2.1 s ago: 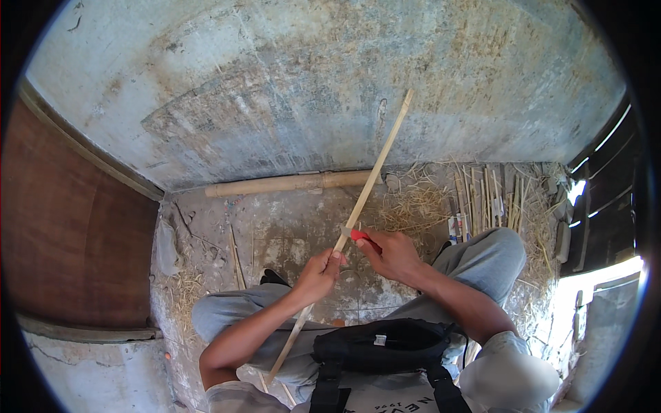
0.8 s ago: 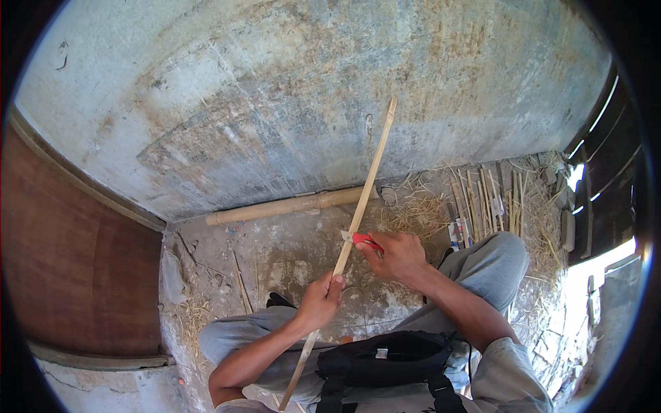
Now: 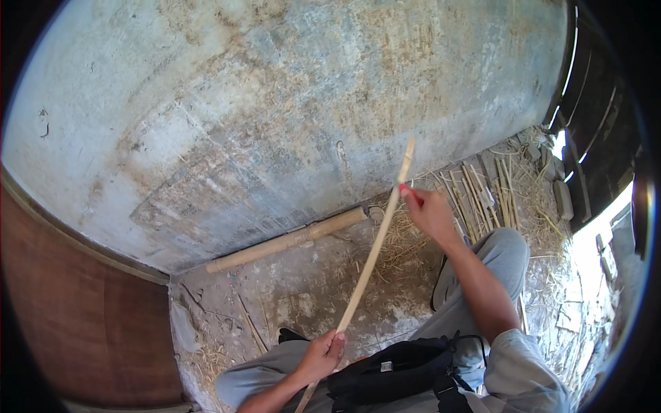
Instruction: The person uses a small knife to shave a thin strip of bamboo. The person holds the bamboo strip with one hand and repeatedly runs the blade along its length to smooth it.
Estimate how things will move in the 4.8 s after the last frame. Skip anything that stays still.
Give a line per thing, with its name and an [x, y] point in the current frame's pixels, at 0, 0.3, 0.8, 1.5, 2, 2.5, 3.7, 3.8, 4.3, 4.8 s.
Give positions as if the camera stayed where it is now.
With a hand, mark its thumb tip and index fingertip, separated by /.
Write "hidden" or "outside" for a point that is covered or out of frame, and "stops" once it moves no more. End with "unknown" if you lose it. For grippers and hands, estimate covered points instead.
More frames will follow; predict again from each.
long thin bamboo strip: [362, 284] [344, 278] [344, 268] [346, 278] [343, 275] [342, 278] [332, 293] [330, 298] [326, 309] [322, 325]
red utility knife: [409, 193] [363, 271] [356, 286] [367, 254] [365, 249] [368, 242] [368, 234] [367, 235] [369, 232] [370, 230]
left hand: [342, 334]/[342, 344] [335, 315]/[339, 326] [336, 310]/[341, 323] [338, 321]/[341, 333] [334, 320]/[336, 334] [334, 323]/[332, 335] [316, 353]/[316, 362] [315, 357]/[316, 364] [305, 374]/[305, 382] [302, 390]/[302, 396]
right hand: [404, 197]/[406, 195] [361, 274]/[363, 266] [354, 293]/[364, 286] [364, 261]/[371, 255] [363, 257]/[373, 253] [367, 247]/[376, 247] [364, 239]/[374, 237] [363, 240]/[374, 238] [364, 236]/[373, 234] [368, 235]/[376, 231]

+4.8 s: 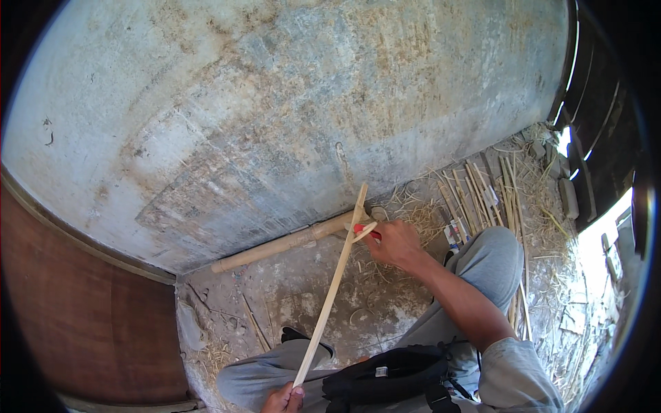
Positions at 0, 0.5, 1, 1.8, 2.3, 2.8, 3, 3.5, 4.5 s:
long thin bamboo strip: [320, 325] [307, 346] [317, 316] [350, 265] [356, 260] [354, 267] stops
red utility knife: [368, 231] [401, 194] [382, 223] [387, 213] [394, 207] [391, 209] [391, 209] [391, 210] [387, 219]
left hand: [299, 388]/[299, 394] [284, 412]/outside [304, 365]/[309, 375] [330, 325]/[334, 328] [334, 317]/[342, 321] [338, 322]/[343, 323] [340, 323]/[343, 323] [339, 323]/[343, 322] [336, 312]/[349, 318]
right hand: [365, 236]/[374, 232] [397, 196]/[406, 200] [373, 233]/[388, 234] [372, 208]/[367, 214] [378, 201]/[375, 206] [376, 205]/[373, 210] [376, 205]/[373, 210] [377, 205]/[373, 210] [368, 218]/[368, 223]

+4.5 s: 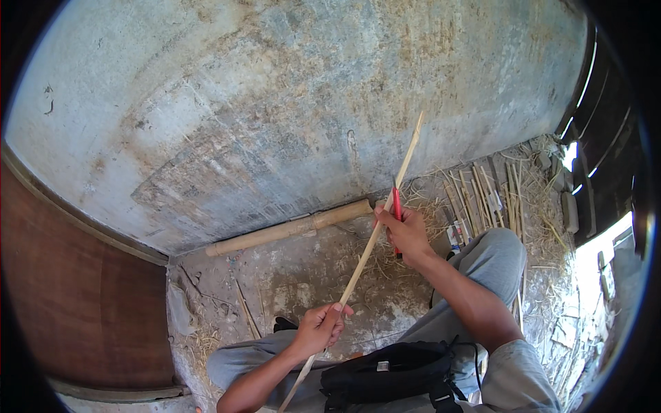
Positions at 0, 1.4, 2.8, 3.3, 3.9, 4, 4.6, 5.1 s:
long thin bamboo strip: [362, 261] [351, 257] [366, 267] [338, 278] [323, 301] [324, 302] [321, 319] [318, 327]
red utility knife: [398, 212] [359, 286] [406, 214] [377, 230] [374, 231] [373, 232] [376, 226] [378, 222]
left hand: [339, 306]/[351, 313] [341, 310]/[344, 320] [337, 332]/[339, 343] [310, 350]/[311, 362] [294, 374]/[295, 381] [296, 377]/[297, 383] [295, 390]/[296, 399] [288, 395]/[291, 410]
right hand: [379, 209]/[377, 214] [358, 296]/[372, 289] [400, 219]/[409, 222] [374, 235]/[383, 231] [371, 236]/[380, 233] [369, 238]/[379, 235] [373, 231]/[381, 228] [374, 226]/[382, 225]

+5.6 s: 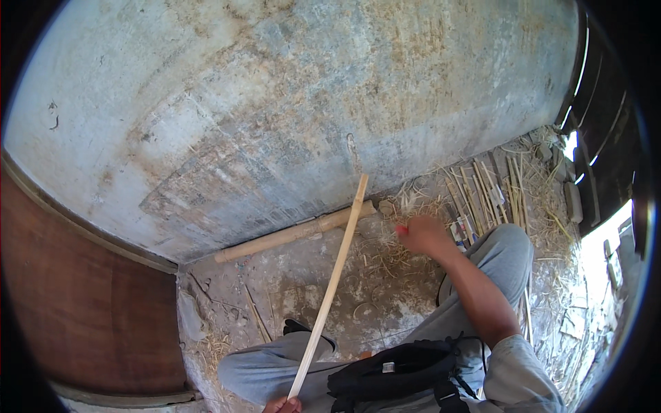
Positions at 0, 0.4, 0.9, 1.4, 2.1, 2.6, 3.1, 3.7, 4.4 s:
long thin bamboo strip: [317, 328] [322, 316] [346, 289] [350, 279] [360, 257] [353, 248] [354, 254] [353, 257] [352, 262]
red utility knife: [403, 229] [390, 212] [395, 213] [396, 209] [397, 185] [371, 266] [370, 272] [373, 271] [373, 266]
left hand: [291, 400]/[296, 412] [300, 383]/[311, 395] [316, 362]/[326, 373] [316, 354]/[328, 366] [332, 319]/[340, 328] [337, 301]/[345, 310] [342, 303]/[351, 310] [342, 305]/[347, 314] [342, 306]/[345, 317]
right hand: [398, 229]/[411, 232] [383, 224]/[391, 225] [372, 220]/[374, 217] [371, 222]/[375, 213] [395, 192]/[391, 201] [370, 276]/[381, 269] [373, 278]/[377, 273] [375, 272]/[378, 274] [375, 265]/[380, 267]

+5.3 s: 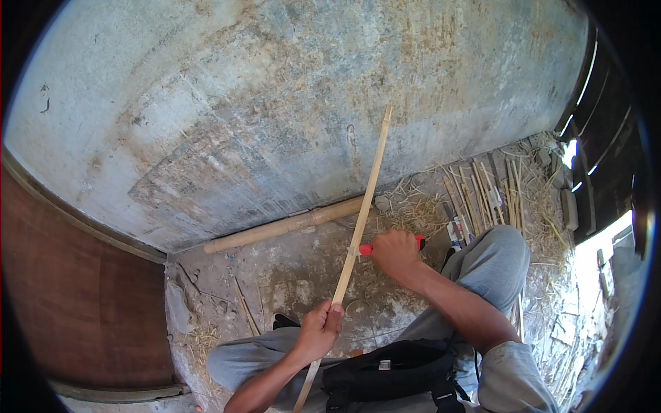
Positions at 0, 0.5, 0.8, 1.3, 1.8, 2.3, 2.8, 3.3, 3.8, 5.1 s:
long thin bamboo strip: [351, 258] [355, 271] [359, 277] [352, 259] [355, 256] [352, 263] [358, 267] [358, 266] [353, 272] [347, 299]
red utility knife: [375, 249] [390, 224] [419, 196] [379, 249] [375, 265] [375, 259] [396, 222] [391, 232] [387, 230] [407, 202]
left hand: [338, 307]/[340, 318] [339, 322]/[341, 331] [330, 336]/[333, 344] [331, 320]/[335, 327] [337, 319]/[340, 317] [338, 323]/[342, 323] [335, 332]/[338, 332] [335, 332]/[339, 330] [334, 333]/[337, 331] [312, 369]/[314, 356]
right hand: [379, 246]/[383, 249] [396, 221]/[400, 224] [420, 200]/[423, 200] [382, 256]/[384, 251] [380, 270]/[383, 268] [381, 257]/[384, 258] [400, 229]/[402, 227] [396, 233]/[399, 232] [393, 232]/[394, 233] [409, 210]/[412, 207]

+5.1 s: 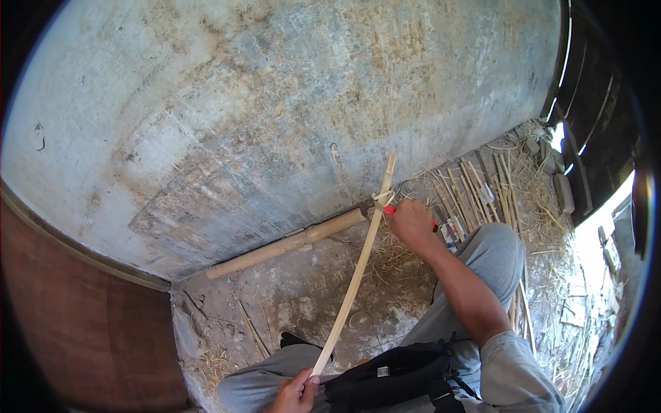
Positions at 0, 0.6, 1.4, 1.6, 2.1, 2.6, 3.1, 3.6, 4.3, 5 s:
long thin bamboo strip: [344, 312] [332, 332] [318, 329] [307, 324] [299, 307] [259, 172] [357, 149] [376, 186] [367, 259] [345, 297]
red utility knife: [396, 213] [394, 216] [374, 223] [368, 246] [367, 262] [360, 259] [367, 246] [384, 248] [371, 291] [365, 305]
left hand: [316, 380]/[318, 368] [304, 399]/[306, 390] [265, 399]/[264, 394] [247, 394]/[247, 390] [217, 376]/[217, 364] [291, 335]/[265, 314] [341, 285]/[340, 278] [329, 340]/[328, 331] [348, 321]/[359, 320] [334, 333]/[348, 337]
right hand: [398, 220]/[401, 217] [395, 220]/[399, 217] [366, 229]/[370, 218] [365, 257]/[364, 245] [369, 264]/[362, 253] [342, 262]/[346, 258] [344, 250]/[350, 247] [355, 250]/[356, 262] [351, 298]/[360, 298] [368, 309]/[367, 303]

